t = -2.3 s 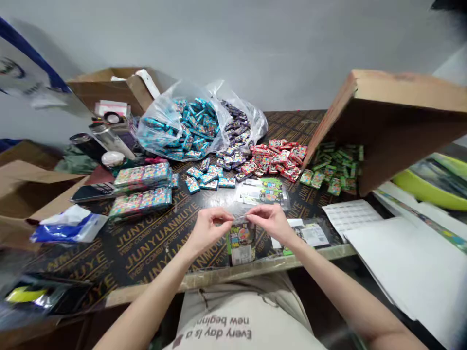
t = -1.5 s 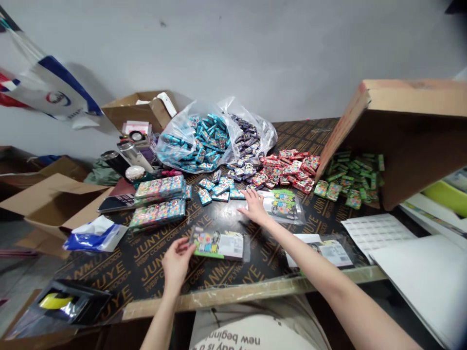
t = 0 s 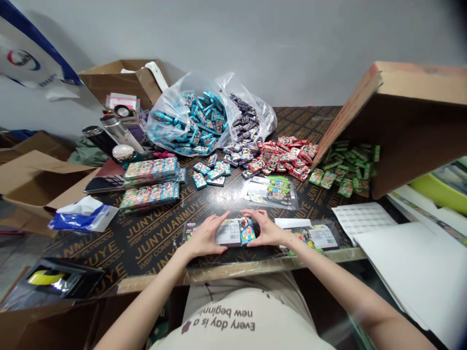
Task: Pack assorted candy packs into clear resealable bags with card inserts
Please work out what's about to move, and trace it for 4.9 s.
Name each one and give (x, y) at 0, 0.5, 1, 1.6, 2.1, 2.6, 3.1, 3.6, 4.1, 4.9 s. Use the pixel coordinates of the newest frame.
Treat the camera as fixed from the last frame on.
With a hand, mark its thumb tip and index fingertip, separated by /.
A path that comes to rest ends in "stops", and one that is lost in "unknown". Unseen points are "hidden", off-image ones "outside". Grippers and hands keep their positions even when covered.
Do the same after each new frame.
clear bag with card insert: (213, 233) (214, 223) (217, 232) (215, 236) (221, 230) (221, 230) (220, 234) (222, 233) (224, 226) (226, 234)
purple candy pack: hidden (252, 189) (233, 188) (245, 225) (248, 224) hidden hidden hidden hidden hidden
red candy pack: hidden hidden hidden (253, 167) (253, 167) (253, 167) (235, 205) (256, 216) (251, 217) hidden
left hand: (224, 248)/(229, 212) (228, 235)/(225, 204) (225, 207)/(220, 199) (238, 216)/(232, 202) (229, 243)/(227, 208) (230, 242)/(230, 210) (228, 205)/(237, 209) (238, 247)/(234, 212) (232, 237)/(225, 204) (240, 241)/(251, 229)
right hand: (247, 246)/(241, 213) (246, 195)/(250, 179) (232, 197)/(241, 170) (248, 239)/(243, 210) (250, 243)/(246, 209) (247, 176)/(262, 160) (234, 219)/(245, 180) (254, 231)/(253, 202) (249, 232)/(255, 200) (306, 187)/(316, 166)

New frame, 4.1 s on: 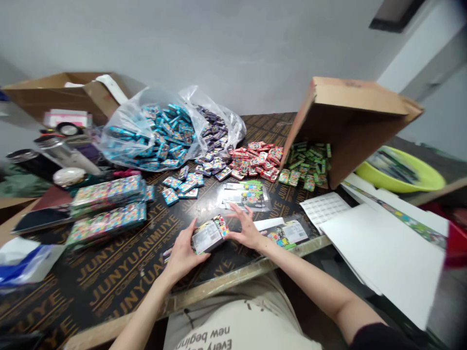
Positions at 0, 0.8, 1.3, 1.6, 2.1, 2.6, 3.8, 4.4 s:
clear bag with card insert: (197, 242) (201, 250) (198, 256) (198, 256) (198, 254) (209, 247) (219, 250) (224, 250)
green candy pack: (285, 176) (278, 179) (233, 230) (221, 227) (229, 223) (232, 235) hidden hidden
left hand: (207, 251)/(197, 218) (217, 254)/(229, 239) (223, 224)/(223, 221) (218, 231)/(210, 222) (222, 241)/(213, 226) (215, 260)/(208, 220) (212, 220)/(211, 222) (217, 230)/(218, 231)
right hand: (223, 243)/(226, 209) (276, 188)/(281, 168) (241, 248)/(232, 207) (236, 231)/(232, 209) (231, 235)/(232, 210) (237, 252)/(231, 211) (230, 217)/(227, 214) (231, 226)/(226, 225)

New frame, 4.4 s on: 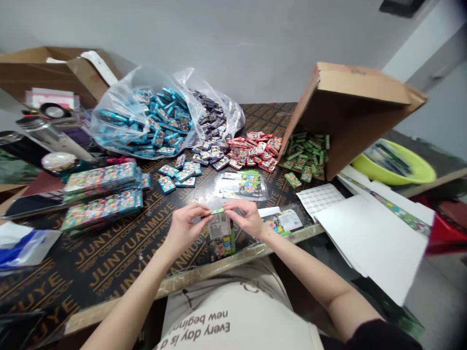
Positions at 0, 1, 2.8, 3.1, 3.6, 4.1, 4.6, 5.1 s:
clear bag with card insert: (220, 235) (212, 231) (209, 228) stops
small white sticker sheet: (269, 213) (269, 213) (237, 206) (236, 208) (237, 223) (228, 216) (261, 218) (257, 224)
left hand: (213, 216)/(215, 217) (224, 209)/(222, 206) (232, 216)/(229, 202) (232, 217)/(229, 206) (228, 214)/(226, 218) (217, 212)/(213, 213) (253, 219)/(254, 219) (247, 219)/(248, 210)
right hand: (227, 213)/(223, 211) (273, 205)/(276, 208) (251, 214)/(247, 199) (250, 214)/(247, 205) (249, 210)/(249, 214) (279, 216)/(282, 209) (273, 218)/(275, 210) (255, 213)/(252, 211)

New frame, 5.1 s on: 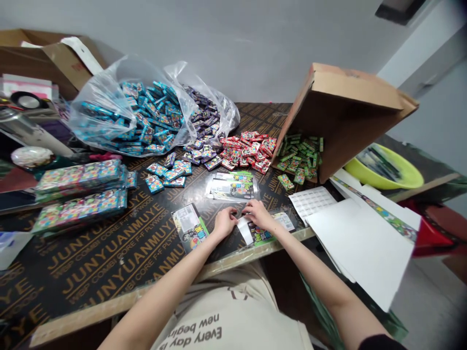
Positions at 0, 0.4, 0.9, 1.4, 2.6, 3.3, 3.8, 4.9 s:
clear bag with card insert: (190, 228) (190, 228) (183, 239) (121, 278) (163, 227) (139, 272) (138, 274) (48, 214)
left hand: (237, 222)/(238, 212) (238, 222)/(239, 213) (188, 213)/(186, 207) (193, 216)/(194, 215) (178, 234)/(173, 222) (188, 223)/(190, 225) (183, 227)/(182, 225) (114, 214)/(105, 197)
right hand: (246, 216)/(242, 214) (252, 212)/(245, 205) (254, 213)/(248, 200) (202, 207)/(200, 177) (213, 205)/(225, 179) (201, 204)/(200, 189) (178, 220)/(189, 218) (231, 179)/(236, 176)

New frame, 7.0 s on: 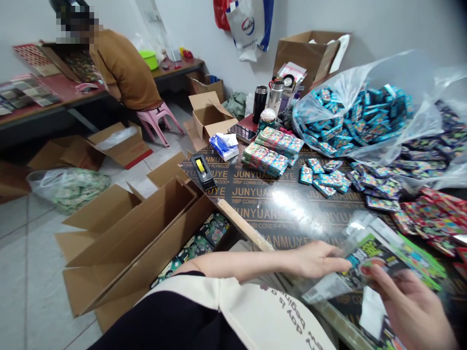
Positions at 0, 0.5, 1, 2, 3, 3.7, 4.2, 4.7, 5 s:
clear bag with card insert: (361, 264) (377, 253) (374, 273) (424, 300) (362, 265) (282, 224) (278, 212) (312, 217) (313, 215)
blue candy pack: hidden hidden hidden hidden hidden (300, 187) (345, 214) (353, 233) (346, 225)
left hand: (354, 270)/(335, 272) (360, 261)/(349, 252) (376, 263)/(372, 247) (397, 273)/(399, 268) (353, 228)/(352, 226) (301, 246)/(311, 227) (305, 235)/(310, 205) (321, 242)/(332, 202) (319, 237)/(330, 200)
right hand: (373, 267)/(371, 267) (356, 276)/(359, 267) (398, 273)/(377, 253) (436, 281)/(419, 268) (368, 280)/(371, 259) (303, 197)/(294, 178) (340, 224)/(372, 200) (348, 252)/(381, 219) (343, 253)/(367, 223)

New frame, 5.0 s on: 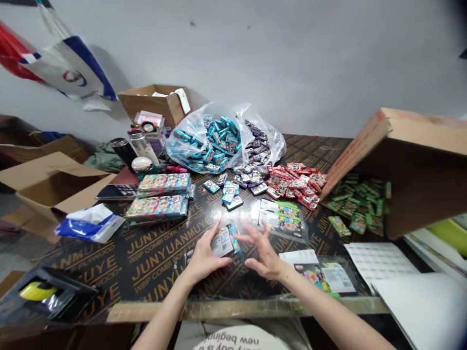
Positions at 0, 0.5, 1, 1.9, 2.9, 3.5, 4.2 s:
clear bag with card insert: (213, 247) (209, 254) (220, 237) (220, 252) (216, 255) (228, 247) (231, 258)
purple candy pack: hidden (255, 188) (251, 231) hidden hidden hidden hidden
red candy pack: hidden hidden hidden (258, 206) (254, 250) (255, 241) hidden
left hand: (230, 259)/(221, 221) (227, 258)/(224, 225) (237, 251)/(231, 212) (248, 234)/(244, 225) (245, 239)/(239, 230) (237, 260)/(232, 222) (259, 248)/(254, 233)
right hand: (243, 264)/(242, 228) (253, 192)/(261, 176) (252, 252)/(245, 215) (262, 205)/(263, 194) (259, 265)/(253, 234) (255, 266)/(257, 227) (308, 227)/(303, 220)

